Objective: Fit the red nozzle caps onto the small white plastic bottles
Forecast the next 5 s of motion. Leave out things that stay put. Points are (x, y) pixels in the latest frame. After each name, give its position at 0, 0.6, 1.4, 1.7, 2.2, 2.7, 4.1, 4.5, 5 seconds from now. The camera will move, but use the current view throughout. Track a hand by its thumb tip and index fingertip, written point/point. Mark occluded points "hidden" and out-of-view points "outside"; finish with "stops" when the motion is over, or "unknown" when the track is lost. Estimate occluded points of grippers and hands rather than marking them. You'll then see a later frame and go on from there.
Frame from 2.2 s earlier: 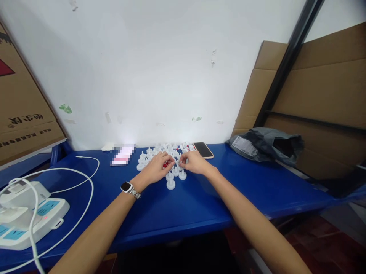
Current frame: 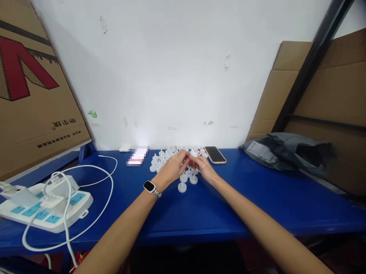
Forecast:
white plastic nozzle top: (193, 155) (194, 163) (197, 155) (198, 169) (203, 169) stops
white plastic nozzle top: hidden hidden hidden hidden (205, 152) (206, 152) (191, 160) (200, 157) (193, 163)
small red nozzle cap: hidden hidden hidden hidden hidden (203, 152) (188, 156) hidden hidden
left hand: (189, 159)/(190, 160) (191, 158)/(189, 166) (179, 161)/(179, 162) (182, 159)/(182, 162) (192, 154)/(191, 155) (198, 154)/(197, 150) (188, 155)/(185, 167) (172, 145)/(170, 156) (182, 164)/(182, 165)
right hand: (191, 156)/(193, 165) (191, 152)/(194, 168) (194, 156)/(197, 157) (196, 169)/(198, 167) (204, 164)/(203, 163) (206, 153)/(206, 156) (189, 160)/(190, 166) (197, 151)/(198, 159) (191, 164)/(193, 165)

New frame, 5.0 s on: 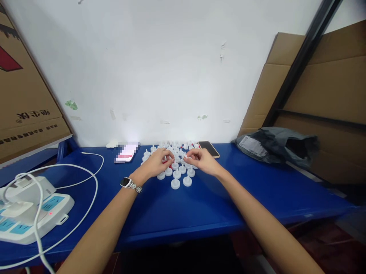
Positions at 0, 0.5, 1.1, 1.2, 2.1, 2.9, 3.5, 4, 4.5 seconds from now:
white plastic nozzle top: (186, 158) (183, 171) stops
white plastic nozzle top: hidden hidden hidden hidden (183, 146) (178, 156) (183, 159) (190, 152) (184, 154)
left hand: (175, 160)/(175, 161) (176, 170)/(175, 172) (177, 170)/(176, 171) (178, 163)/(177, 167) (172, 150)/(173, 145) (176, 152)/(171, 162) (182, 152)/(179, 162) (164, 141)/(163, 153) (177, 158)/(178, 158)
right hand: (185, 160)/(186, 160) (184, 171)/(182, 173) (182, 172)/(181, 172) (184, 162)/(183, 162) (182, 148)/(181, 145) (179, 153)/(178, 155) (181, 150)/(183, 157) (189, 146)/(187, 152) (183, 155)/(185, 154)

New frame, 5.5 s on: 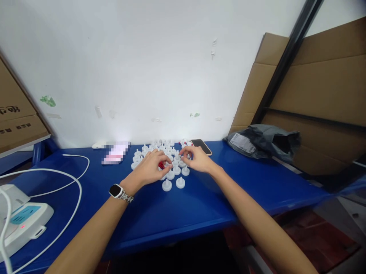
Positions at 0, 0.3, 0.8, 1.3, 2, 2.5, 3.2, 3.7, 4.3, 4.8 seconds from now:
white plastic nozzle top: (189, 144) (191, 144) (185, 148) (175, 156) (180, 154) (177, 161) (176, 172) hidden hidden hidden
white plastic nozzle top: hidden hidden hidden hidden hidden (184, 146) (184, 146) (184, 146) (190, 143) (174, 156)
small red nozzle cap: hidden hidden (181, 147) (172, 155) hidden hidden hidden hidden hidden hidden
left hand: (172, 166)/(171, 166) (183, 152)/(180, 155) (179, 148)/(176, 151) (172, 151)/(168, 162) (163, 149)/(160, 156) (175, 170)/(174, 169) (170, 168)/(169, 170) (176, 156)/(175, 159) (182, 149)/(181, 152) (170, 154)/(167, 160)
right hand: (183, 158)/(180, 156) (193, 146)/(194, 144) (182, 150)/(179, 148) (173, 160)/(172, 153) (176, 156)/(178, 153) (177, 163)/(178, 162) (176, 172)/(175, 173) (187, 149)/(187, 149) (190, 144)/(189, 142) (172, 153)/(173, 150)

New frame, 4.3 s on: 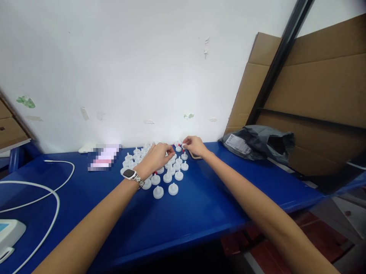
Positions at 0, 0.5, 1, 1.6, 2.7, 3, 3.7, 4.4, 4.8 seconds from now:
white plastic nozzle top: (184, 145) (165, 161) (167, 165) (173, 157) (161, 187) (159, 185) hidden hidden hidden
white plastic nozzle top: hidden hidden hidden hidden (175, 151) (175, 151) (179, 148) (156, 153) (153, 150)
left hand: (175, 153)/(174, 156) (160, 159)/(158, 165) (162, 159)/(155, 170) (144, 145)/(141, 158) (154, 159)/(154, 160) (151, 157)/(152, 159) (171, 150)/(170, 153) (159, 159)/(159, 150) (155, 150)/(157, 149)
right hand: (184, 146)/(183, 144) (163, 157)/(165, 155) (163, 168)/(165, 169) (173, 153)/(173, 165) (157, 194)/(162, 188) (159, 191)/(162, 184) (180, 148)/(182, 146) (159, 147)/(164, 160) (158, 145)/(163, 159)

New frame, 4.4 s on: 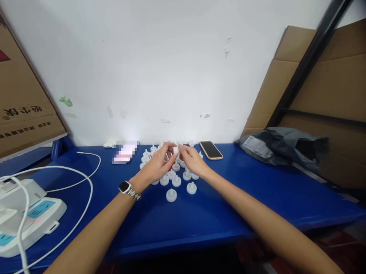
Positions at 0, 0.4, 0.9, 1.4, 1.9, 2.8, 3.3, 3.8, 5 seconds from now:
white plastic nozzle top: (176, 150) (173, 146) (173, 149) (163, 147) (165, 148) (174, 162) hidden hidden hidden
white plastic nozzle top: hidden hidden hidden hidden hidden (191, 143) (193, 140) (181, 142) (173, 149)
left hand: (178, 155)/(178, 147) (175, 147)/(176, 146) (175, 147)/(174, 149) (161, 139)/(165, 147) (169, 149)/(169, 145) (176, 158)/(175, 161) (188, 148)/(187, 152) (178, 148)/(179, 146) (174, 146)/(176, 149)
right hand: (178, 144)/(182, 157) (178, 142)/(181, 156) (176, 148)/(181, 156) (179, 142)/(182, 156) (173, 145)/(172, 150) (182, 164)/(182, 165) (191, 145)/(193, 139) (181, 147)/(184, 143) (175, 144)/(180, 158)

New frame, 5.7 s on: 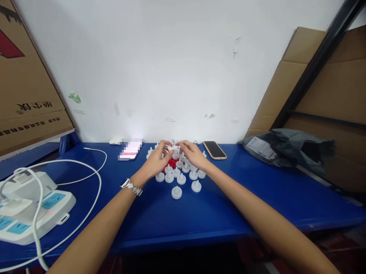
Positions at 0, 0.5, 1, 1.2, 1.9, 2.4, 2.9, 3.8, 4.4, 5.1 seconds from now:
white plastic nozzle top: hidden hidden hidden (201, 140) (180, 148) (183, 156) (180, 149) (171, 151) (163, 147) hidden
small red nozzle cap: hidden hidden hidden (195, 142) (179, 142) hidden hidden hidden hidden hidden
left hand: (174, 150)/(173, 147) (176, 150)/(176, 154) (181, 151)/(180, 156) (188, 147)/(187, 150) (185, 152)/(184, 142) (186, 162)/(188, 148) (184, 148)/(185, 153) (167, 142)/(172, 151) (168, 148)/(166, 145) (173, 168)/(172, 170)
right hand: (179, 145)/(176, 149) (189, 166)/(187, 167) (193, 152)/(191, 153) (200, 142)/(201, 141) (185, 146)/(186, 151) (185, 151)/(189, 162) (186, 146)/(189, 159) (187, 147)/(191, 155) (174, 145)/(175, 150) (184, 162)/(183, 164)

